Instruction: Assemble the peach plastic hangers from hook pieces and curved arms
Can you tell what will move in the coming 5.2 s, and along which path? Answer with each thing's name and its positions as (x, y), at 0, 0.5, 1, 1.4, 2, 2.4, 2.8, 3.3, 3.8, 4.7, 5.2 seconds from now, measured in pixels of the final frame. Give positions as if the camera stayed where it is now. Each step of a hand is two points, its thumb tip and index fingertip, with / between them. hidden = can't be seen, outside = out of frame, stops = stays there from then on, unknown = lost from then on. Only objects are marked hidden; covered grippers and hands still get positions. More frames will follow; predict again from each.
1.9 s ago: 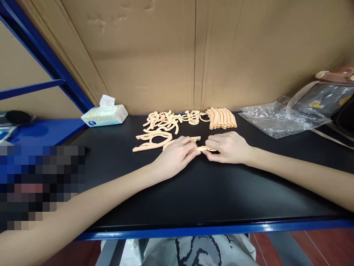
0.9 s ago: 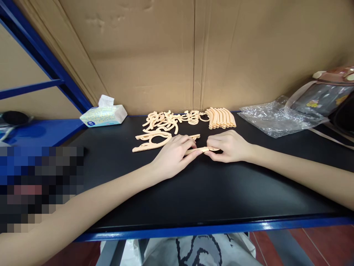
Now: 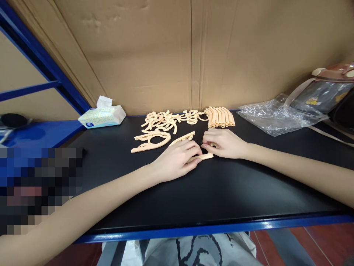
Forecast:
peach folding plastic hanger: (196, 151) (196, 151) (198, 151) (197, 151) (195, 151) (196, 152) (197, 152) (195, 151) (194, 152) (198, 159) (192, 149)
left hand: (201, 159)/(203, 158) (200, 160)/(202, 158) (200, 155)/(200, 157) (194, 149)/(194, 153) (192, 149)/(193, 146) (194, 150)/(193, 145) (198, 153)/(194, 145) (206, 164)/(195, 144) (207, 169)/(197, 146) (201, 155)/(196, 149) (200, 152)/(196, 145)
right hand: (203, 145)/(208, 148) (203, 146)/(208, 148) (203, 141)/(210, 144) (203, 142)/(210, 146) (203, 143)/(210, 146) (200, 146)/(207, 147) (202, 139)/(207, 142) (202, 154)/(200, 153) (199, 161)/(204, 158) (204, 168)/(200, 163) (206, 145)/(201, 148)

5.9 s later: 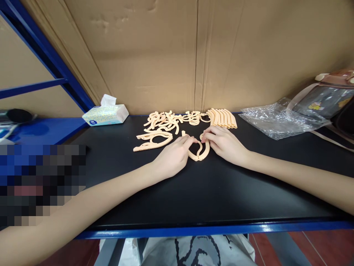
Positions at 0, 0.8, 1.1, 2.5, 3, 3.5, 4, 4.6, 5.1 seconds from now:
peach folding plastic hanger: (197, 149) (199, 147) (199, 147) (196, 150) (196, 151) (200, 145) (200, 144) stops
left hand: (184, 151)/(198, 144) (187, 149)/(199, 144) (189, 150)/(200, 144) (203, 160)/(198, 143) (204, 162)/(198, 144) (201, 158)/(202, 135) (200, 156)/(203, 134) (200, 155)/(201, 133) (200, 155)/(201, 132)
right hand: (211, 139)/(204, 143) (207, 139)/(204, 140) (207, 139)/(203, 142) (206, 143)/(199, 147) (205, 146)/(199, 145) (205, 135)/(211, 144) stops

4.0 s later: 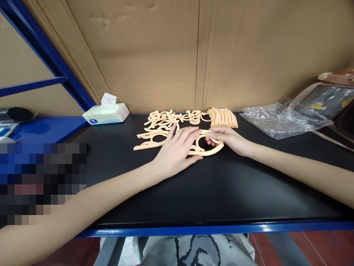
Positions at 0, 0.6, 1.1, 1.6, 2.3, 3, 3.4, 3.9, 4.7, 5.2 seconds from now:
peach folding plastic hanger: (201, 143) (200, 142) (199, 141) (199, 142) (198, 145) (201, 149) (185, 128) (156, 130) (155, 133) (155, 135)
left hand: (201, 155)/(204, 133) (200, 155)/(202, 132) (201, 154)/(202, 131) (199, 153)/(201, 131) (203, 160)/(203, 134) (206, 163)/(206, 140) (192, 137)/(185, 119) (157, 137)/(155, 117) (158, 142)/(159, 122) (159, 144)/(159, 124)
right hand: (207, 135)/(209, 143) (204, 135)/(207, 143) (206, 134)/(211, 141) (206, 134)/(211, 142) (205, 136)/(205, 145) (209, 124)/(206, 136) (212, 121)/(208, 133) (211, 122)/(207, 134) (208, 125)/(206, 137) (207, 128)/(206, 137)

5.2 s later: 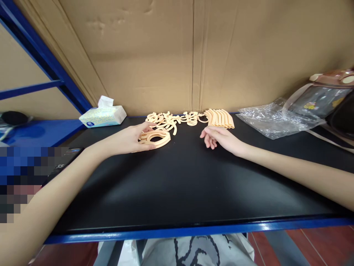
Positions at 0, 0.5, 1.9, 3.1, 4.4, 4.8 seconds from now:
peach folding plastic hanger: (153, 137) (153, 136) (153, 139) (150, 139) (149, 138) (145, 138)
left hand: (157, 146)/(157, 126) (156, 146)/(157, 125) (137, 148)/(141, 122) (134, 147)/(144, 125) (135, 147)/(140, 118) (184, 158)/(185, 142)

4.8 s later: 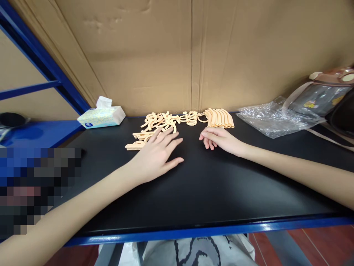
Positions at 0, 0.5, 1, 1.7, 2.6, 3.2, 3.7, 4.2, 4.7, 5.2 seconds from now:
curved peach hanger piece: hidden hidden hidden (171, 117) (191, 145) (189, 145) (189, 145) (189, 145) (188, 144) (190, 142)
curved peach hanger piece: hidden hidden hidden hidden hidden hidden hidden hidden (178, 124) (192, 125)
left hand: (183, 158)/(184, 142) (161, 127)/(158, 127) (161, 129)/(159, 129) (173, 116)/(169, 119) (194, 141)/(189, 139) (186, 136)/(177, 134) (188, 138)/(176, 134) (188, 137)/(174, 137) (179, 129)/(176, 134) (189, 128)/(190, 129)
right hand: (202, 133)/(202, 141) (202, 134)/(203, 142) (202, 135)/(202, 142) (201, 135)/(202, 141) (200, 144)/(202, 144) (199, 144)/(202, 146) (199, 144)/(201, 146) (199, 143)/(201, 145) (202, 141)/(204, 144) (203, 136)/(203, 124)

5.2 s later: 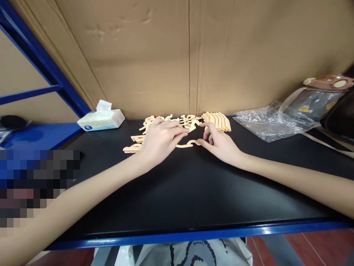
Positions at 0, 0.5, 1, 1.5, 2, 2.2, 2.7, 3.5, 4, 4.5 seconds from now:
curved peach hanger piece: (189, 129) (191, 141) stops
left hand: (186, 132)/(187, 133) (183, 152)/(188, 147) (180, 148)/(190, 142) (178, 147)/(189, 143) (177, 149)/(190, 147) (180, 152)/(190, 147) (180, 154)/(190, 148) (183, 155)/(186, 145) stops
right hand: (200, 140)/(200, 127) (200, 139)/(200, 140) (198, 143)/(199, 142) (199, 144)/(200, 145) (200, 145)/(202, 148) (200, 145)/(202, 148) (198, 145)/(198, 147) (197, 147)/(194, 146) stops

